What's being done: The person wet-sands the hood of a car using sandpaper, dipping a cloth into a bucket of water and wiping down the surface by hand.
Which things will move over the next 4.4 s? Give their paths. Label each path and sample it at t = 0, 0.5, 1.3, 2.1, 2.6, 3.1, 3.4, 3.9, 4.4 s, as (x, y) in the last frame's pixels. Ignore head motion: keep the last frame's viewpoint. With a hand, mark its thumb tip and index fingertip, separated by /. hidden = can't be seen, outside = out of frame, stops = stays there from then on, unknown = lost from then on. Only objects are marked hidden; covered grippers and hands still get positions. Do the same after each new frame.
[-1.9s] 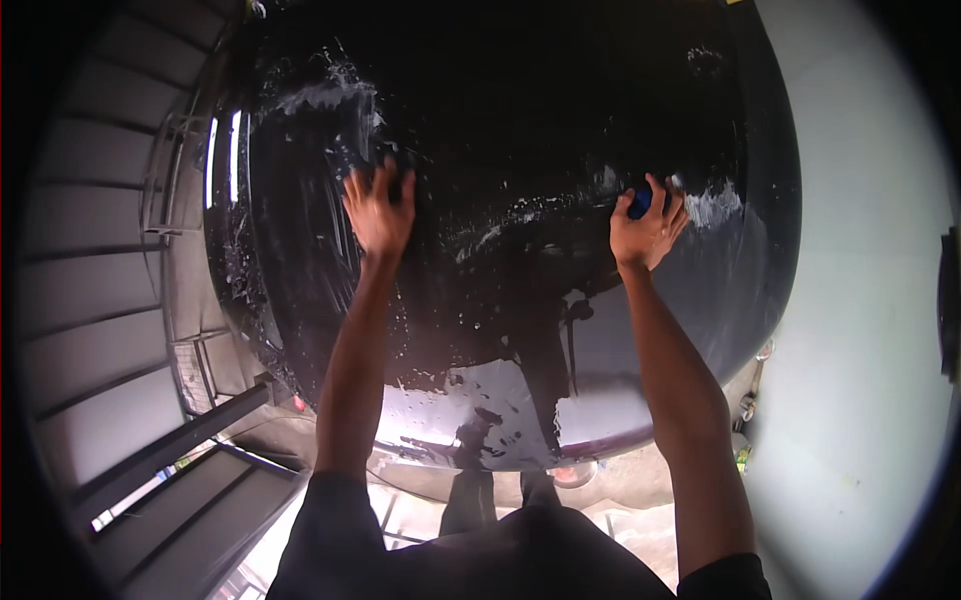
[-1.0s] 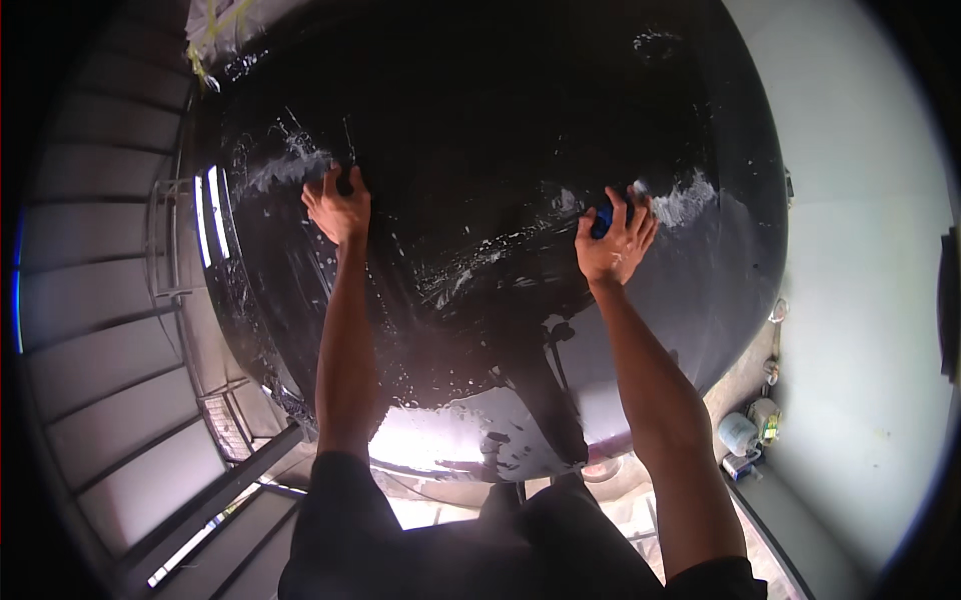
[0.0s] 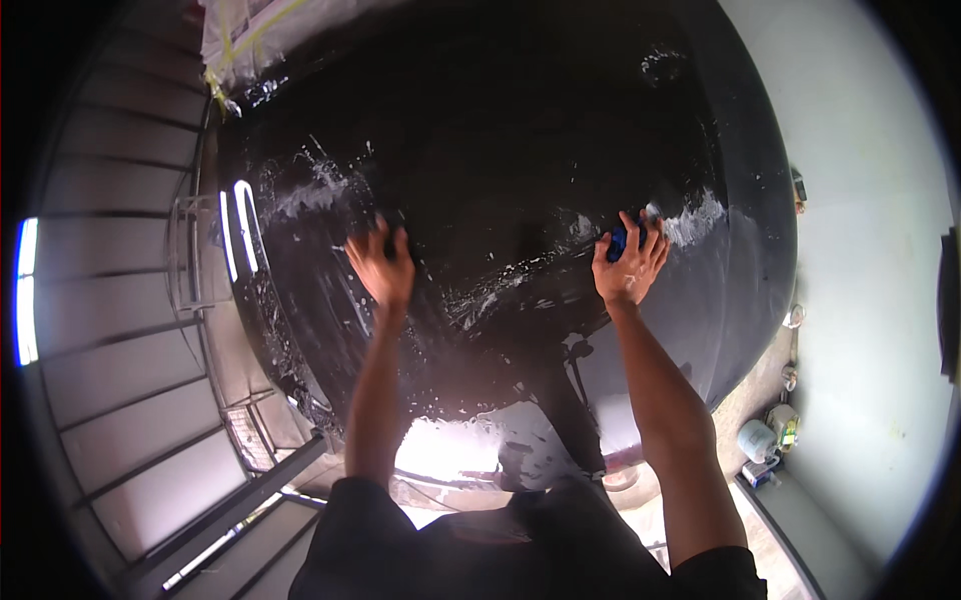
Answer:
dark gray sandpaper sheet: (387, 237) (398, 248) (370, 198) (363, 180) (368, 205) (373, 227) (378, 244) (377, 236) (368, 218)
left hand: (398, 225)/(380, 212) (404, 227)/(384, 213) (391, 210)/(373, 202) (383, 206)/(365, 201) (389, 220)/(368, 214) (393, 221)/(370, 212) (395, 240)/(377, 231) (400, 237)/(381, 231) (393, 225)/(372, 220)

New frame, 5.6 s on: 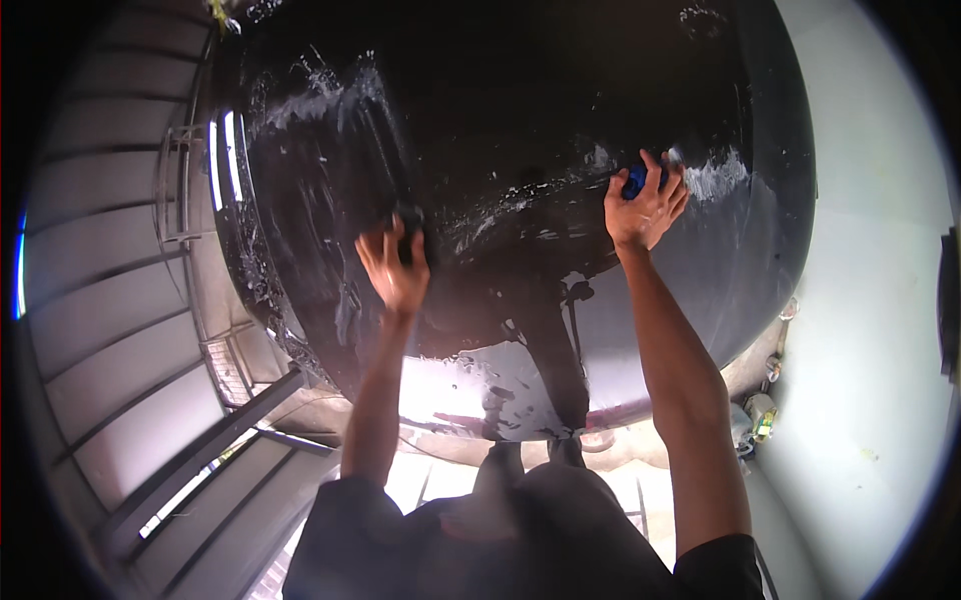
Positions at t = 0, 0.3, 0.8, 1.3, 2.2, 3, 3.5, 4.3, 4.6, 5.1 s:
blue cloth: (635, 180) (638, 177) (637, 177) (637, 175) (636, 177) (631, 176) (614, 170) (627, 178) (635, 178) (640, 171)
dark gray sandpaper sheet: (404, 234) (363, 130) (380, 174) (392, 208) (359, 149) (367, 197) (351, 133) (400, 263) (347, 145) (385, 244)
left hand: (413, 215)/(392, 199) (390, 148)/(368, 138) (404, 186)/(384, 180) (414, 209)/(393, 202) (383, 165)/(361, 156) (384, 191)/(365, 183) (377, 131)/(354, 126) (406, 236)/(382, 221) (368, 150)/(347, 145) (400, 243)/(379, 232)

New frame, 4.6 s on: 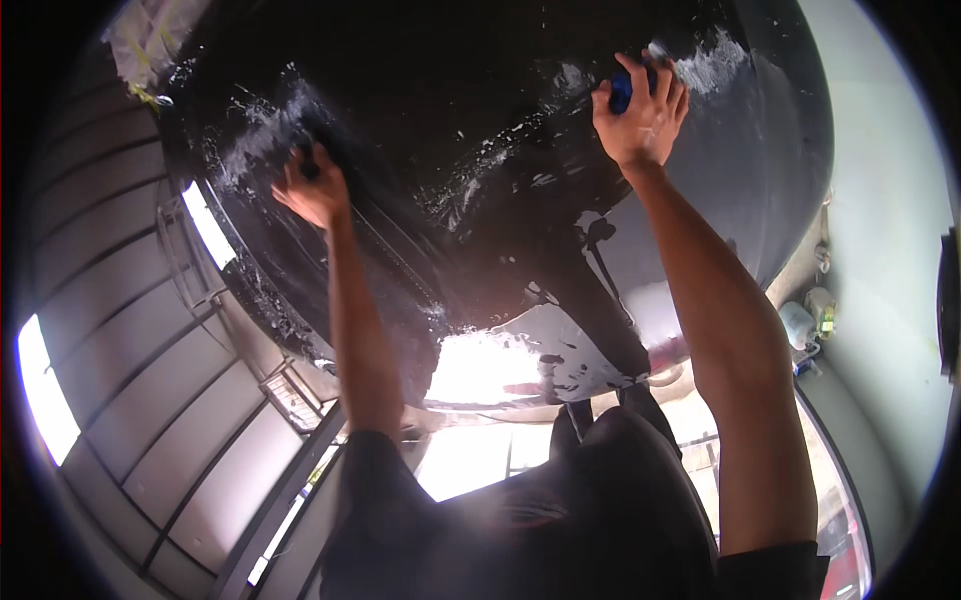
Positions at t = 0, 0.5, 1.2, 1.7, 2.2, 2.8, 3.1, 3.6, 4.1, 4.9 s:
blue cloth: (623, 88) (625, 80) (572, 119) (537, 304) (550, 308) (550, 308) (620, 349) (655, 354) (649, 352) (488, 238)
dark gray sandpaper sheet: (308, 160) (384, 241) (510, 421) (523, 417) (546, 437) (603, 425) (589, 425) (626, 417) (627, 418) (517, 242)
black foam sanding block: hidden hidden (509, 426) (526, 426) (541, 442) (468, 389) (423, 352) stops
left hand: (330, 158)/(309, 160) (398, 235)/(374, 231) (492, 405)/(492, 402) (499, 409)/(510, 400) (539, 410)/(552, 415) (507, 306)/(478, 273) (621, 331)/(626, 323) (652, 359)/(655, 346) (642, 351)/(656, 340) (492, 224)/(457, 196)
right hand: (605, 81)/(617, 52) (607, 84)/(625, 52) (575, 130)/(592, 95) (513, 349)/(517, 322) (546, 429)/(562, 416) (594, 439)/(594, 426) (583, 434)/(593, 414) (620, 428)/(629, 413) (624, 428)/(629, 414) (532, 264)/(526, 228)

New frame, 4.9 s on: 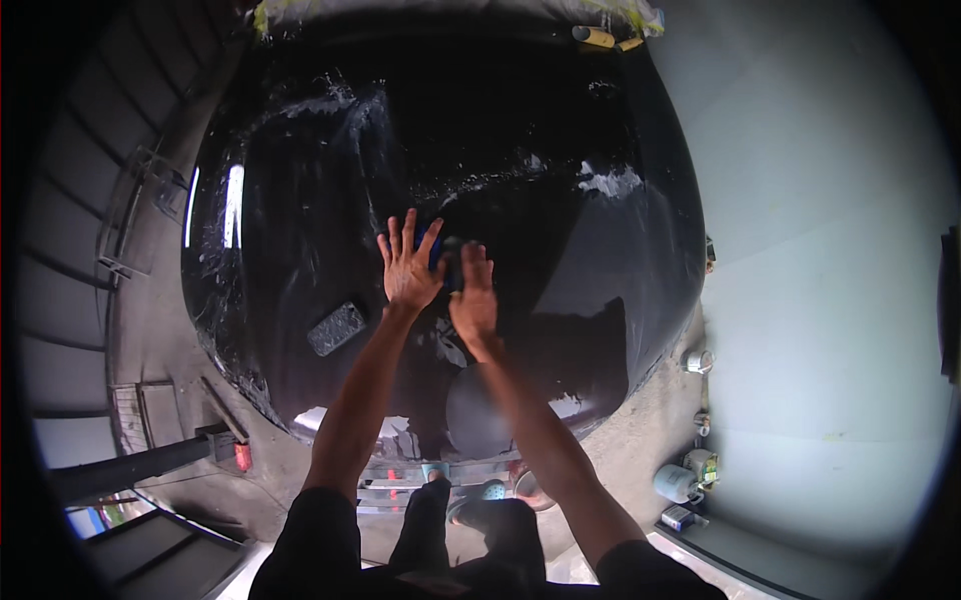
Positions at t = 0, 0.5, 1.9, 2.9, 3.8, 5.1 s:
blue cloth: (435, 255) (391, 150) (258, 195) stops
dark gray sandpaper sheet: (456, 264) (409, 177) (395, 148) (375, 104) (417, 94) (450, 81)
left hand: (438, 255)/(425, 222) (399, 125)/(388, 140) (266, 189)/(243, 184) stops
right hand: (459, 292)/(470, 250) (385, 195)/(402, 161) (380, 159)/(399, 126) (366, 140)/(386, 104) (412, 132)/(429, 105) (450, 110)/(465, 86)

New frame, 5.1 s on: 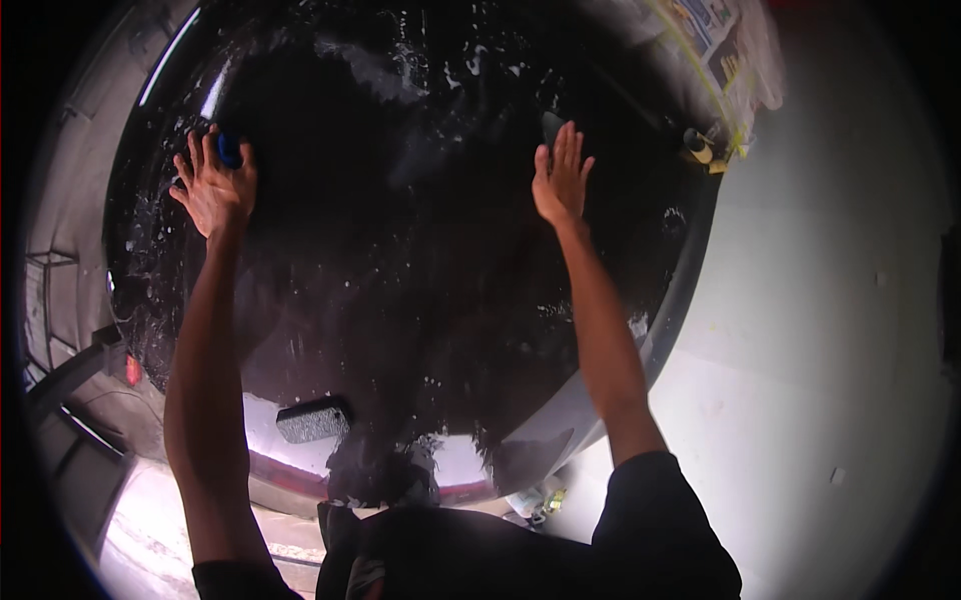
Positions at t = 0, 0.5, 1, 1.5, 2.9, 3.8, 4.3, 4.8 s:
blue cloth: (225, 150) (224, 148) (222, 145) (221, 143) (212, 150) (497, 236) (374, 253) (372, 252)
dark gray sandpaper sheet: (554, 132) (559, 179) (534, 244) (520, 273) (577, 242) (517, 281) (533, 314) (596, 253)
right hand: (533, 173)/(565, 146) (537, 207)/(564, 177) (516, 247)/(548, 210) (512, 261)/(551, 222) (556, 262)/(587, 235) (498, 289)/(524, 263) (534, 297)/(571, 267) (578, 259)/(614, 235)

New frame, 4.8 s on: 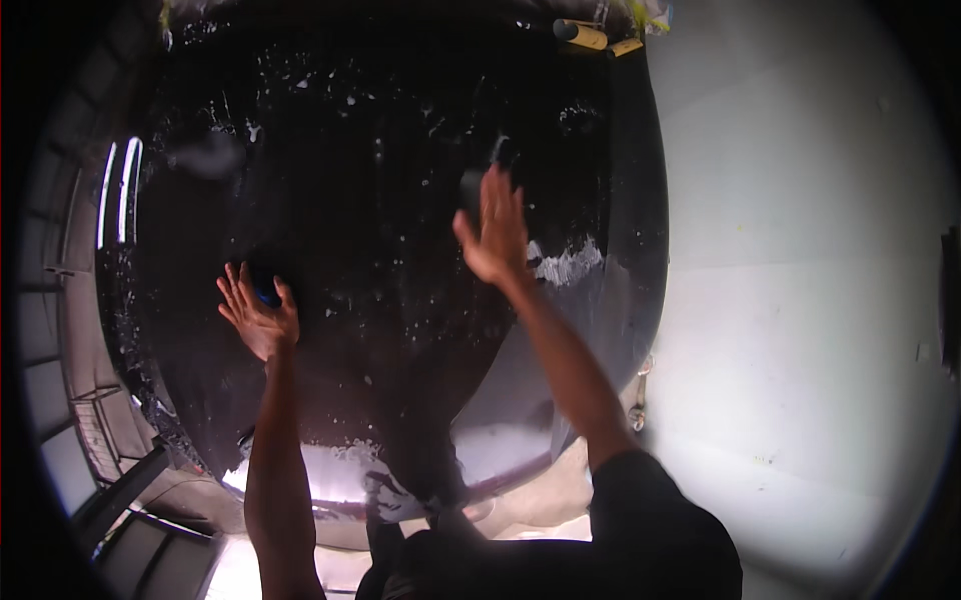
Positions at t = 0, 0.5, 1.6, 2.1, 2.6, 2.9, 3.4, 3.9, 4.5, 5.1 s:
blue cloth: (266, 289) (265, 298) (256, 301) (237, 285) (214, 279) (235, 287) (252, 295) (253, 300) (251, 291) (260, 289)
dark gray sandpaper sheet: (478, 195) (530, 135) (579, 212) (572, 222) (565, 234) (560, 242) (562, 249) (583, 218) (561, 155) (491, 244)
left hand: (273, 277)/(241, 261) (273, 283)/(243, 264) (267, 281)/(237, 262) (252, 270)/(220, 260) (233, 261)/(212, 258) (252, 270)/(220, 259) (265, 274)/(232, 262) (264, 280)/(238, 262) (262, 278)/(230, 257) (265, 275)/(234, 254)
right hand: (456, 211)/(492, 167) (503, 172)/(538, 142) (559, 220)/(590, 188) unknown

